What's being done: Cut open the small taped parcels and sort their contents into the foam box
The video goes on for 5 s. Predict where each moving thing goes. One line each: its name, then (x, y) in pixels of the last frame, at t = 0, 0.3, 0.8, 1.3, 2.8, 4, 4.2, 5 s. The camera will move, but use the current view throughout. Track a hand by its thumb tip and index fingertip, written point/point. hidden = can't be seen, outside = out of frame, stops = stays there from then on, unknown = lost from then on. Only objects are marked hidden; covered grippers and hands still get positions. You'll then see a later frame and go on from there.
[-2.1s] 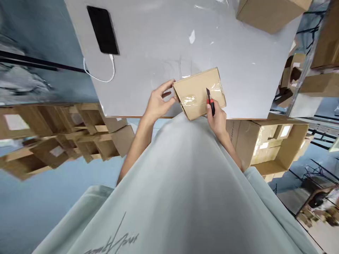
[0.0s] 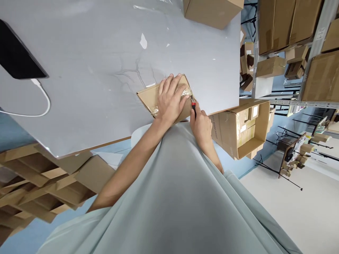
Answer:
red and black utility knife: (194, 108) (196, 115) (192, 102) (206, 111) (199, 107) (152, 101) (160, 100) (200, 97)
left hand: (192, 95)/(190, 84) (192, 96)/(190, 85) (191, 95)/(188, 86) (182, 99)/(171, 83) (136, 97)/(144, 98) (145, 112)/(143, 92) (145, 112)/(141, 93) (138, 92)/(130, 95)
right hand: (191, 109)/(195, 102) (194, 115)/(196, 107) (191, 102)/(192, 96) (204, 110)/(199, 107) (194, 107)/(194, 104) (153, 103)/(158, 102) (153, 101)/(160, 100) (197, 98)/(198, 102)

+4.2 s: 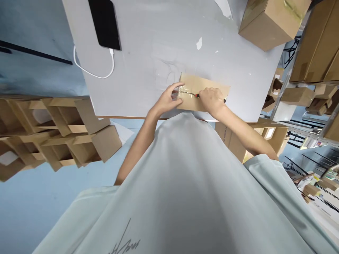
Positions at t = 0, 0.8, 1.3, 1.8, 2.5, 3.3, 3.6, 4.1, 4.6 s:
small taped cardboard parcel: (203, 94) (198, 96) (192, 93) (206, 96) (206, 96) (207, 101) (208, 97) (208, 96) (207, 94)
red and black utility knife: (197, 95) (226, 104) (218, 98) (226, 101) (200, 107) (194, 113) (195, 121) (232, 112) (227, 106)
left hand: (182, 101)/(185, 85) (184, 84)/(176, 84) (167, 79)/(163, 83) (188, 85)/(186, 83) (190, 86)/(193, 80) (194, 88)/(196, 82) (194, 83)/(193, 77) (219, 98)/(219, 88) (225, 101)/(224, 94)
right hand: (192, 94)/(196, 96) (223, 104)/(223, 108) (216, 97)/(213, 101) (226, 103)/(227, 94) (199, 112)/(200, 101) (197, 124)/(199, 109) (199, 132)/(198, 117) (231, 117)/(232, 106) (228, 112)/(228, 99)

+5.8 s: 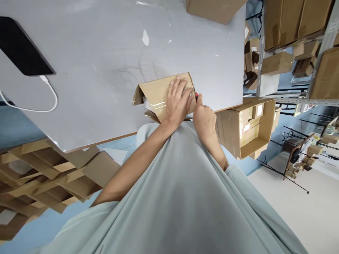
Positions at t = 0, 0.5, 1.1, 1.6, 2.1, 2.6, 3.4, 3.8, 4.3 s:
small taped cardboard parcel: (166, 98) (165, 95) (166, 94) (166, 94) (168, 96) (171, 93) (172, 94) (188, 89) (157, 99)
red and black utility knife: (197, 97) (198, 105) (200, 98) (196, 97) (196, 99) (205, 99) (215, 99) stops
left hand: (193, 94)/(194, 89) (192, 94)/(192, 88) (192, 93)/(190, 87) (192, 94)/(190, 86) (193, 95)/(187, 90) (177, 95)/(172, 86) (127, 109)/(139, 108) (150, 91)/(164, 94) (118, 97)/(117, 94)
right hand: (196, 109)/(200, 95) (202, 115)/(201, 101) (199, 108)/(202, 95) (195, 108)/(198, 93) (198, 112)/(198, 99) unknown

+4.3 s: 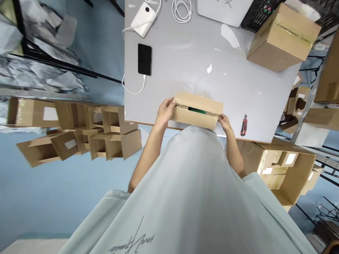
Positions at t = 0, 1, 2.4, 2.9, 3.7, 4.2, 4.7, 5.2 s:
small taped cardboard parcel: (197, 111) (197, 109) (198, 112) (201, 110) (203, 113) (207, 107) (208, 112) (208, 112)
green and pink product box: (197, 111) (198, 108) (198, 108) (204, 105) (203, 105) (207, 110) (202, 110) (197, 109)
left hand: (175, 101)/(175, 99) (170, 125)/(171, 128) (195, 122)/(198, 114) (197, 117)/(201, 107) (201, 112)/(207, 102) (210, 120)/(220, 107) (191, 114)/(191, 90) (183, 81)/(187, 91)
right hand: (215, 114)/(215, 113) (218, 89)/(218, 91) (204, 120)/(202, 118) (213, 124)/(214, 115) (212, 123)/(215, 115) (218, 120)/(219, 105) (202, 129)/(212, 111) (205, 133)/(209, 112)

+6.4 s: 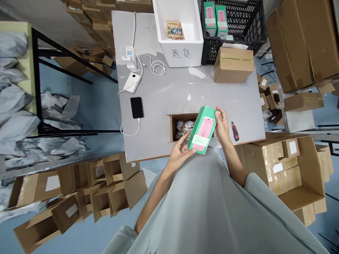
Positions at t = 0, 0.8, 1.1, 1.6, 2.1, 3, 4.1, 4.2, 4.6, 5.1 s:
green and pink product box: (203, 130) (202, 129) (198, 128) (200, 129) (198, 131) (201, 131) (196, 129) (195, 129) (191, 127) (199, 124)
left hand: (197, 149)/(191, 132) (196, 146)/(195, 136) (196, 146)/(190, 134) (193, 150)/(189, 134) (196, 155)/(194, 139) (195, 155)/(190, 138) (189, 151)/(185, 133) (190, 153)/(189, 135) (196, 151)/(188, 136) (191, 147)/(188, 131)
right hand: (215, 111)/(215, 104) (206, 127)/(209, 112) (202, 127)/(207, 112) (201, 132)/(204, 113) (200, 135)/(198, 117) (206, 131)/(200, 118) (194, 138)/(202, 113) (196, 136)/(200, 114) (191, 136)/(193, 116) (199, 131)/(197, 119)

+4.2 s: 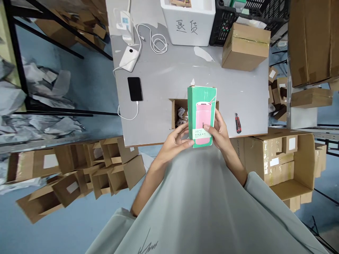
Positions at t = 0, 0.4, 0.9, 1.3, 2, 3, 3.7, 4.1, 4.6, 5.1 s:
green and pink product box: (202, 116) (197, 113) (206, 111) (202, 111) (204, 111) (208, 115) (206, 116) (204, 116) (204, 117) (202, 113)
left hand: (195, 142)/(193, 123) (201, 140)/(193, 123) (196, 136)/(193, 118) (196, 136)/(193, 121) (201, 138)/(190, 120) (206, 140)/(194, 121) (206, 142)/(192, 122) (203, 140)/(192, 121) (203, 140)/(192, 121) (199, 136)/(190, 119)
right hand: (204, 123)/(208, 100) (198, 123)/(200, 102) (207, 118)/(203, 106) (202, 120)/(201, 107) (205, 123)/(201, 113) (208, 123)/(204, 112) (208, 123)/(204, 123) (206, 124)/(202, 117) (205, 122)/(203, 117) (202, 125)/(202, 106)

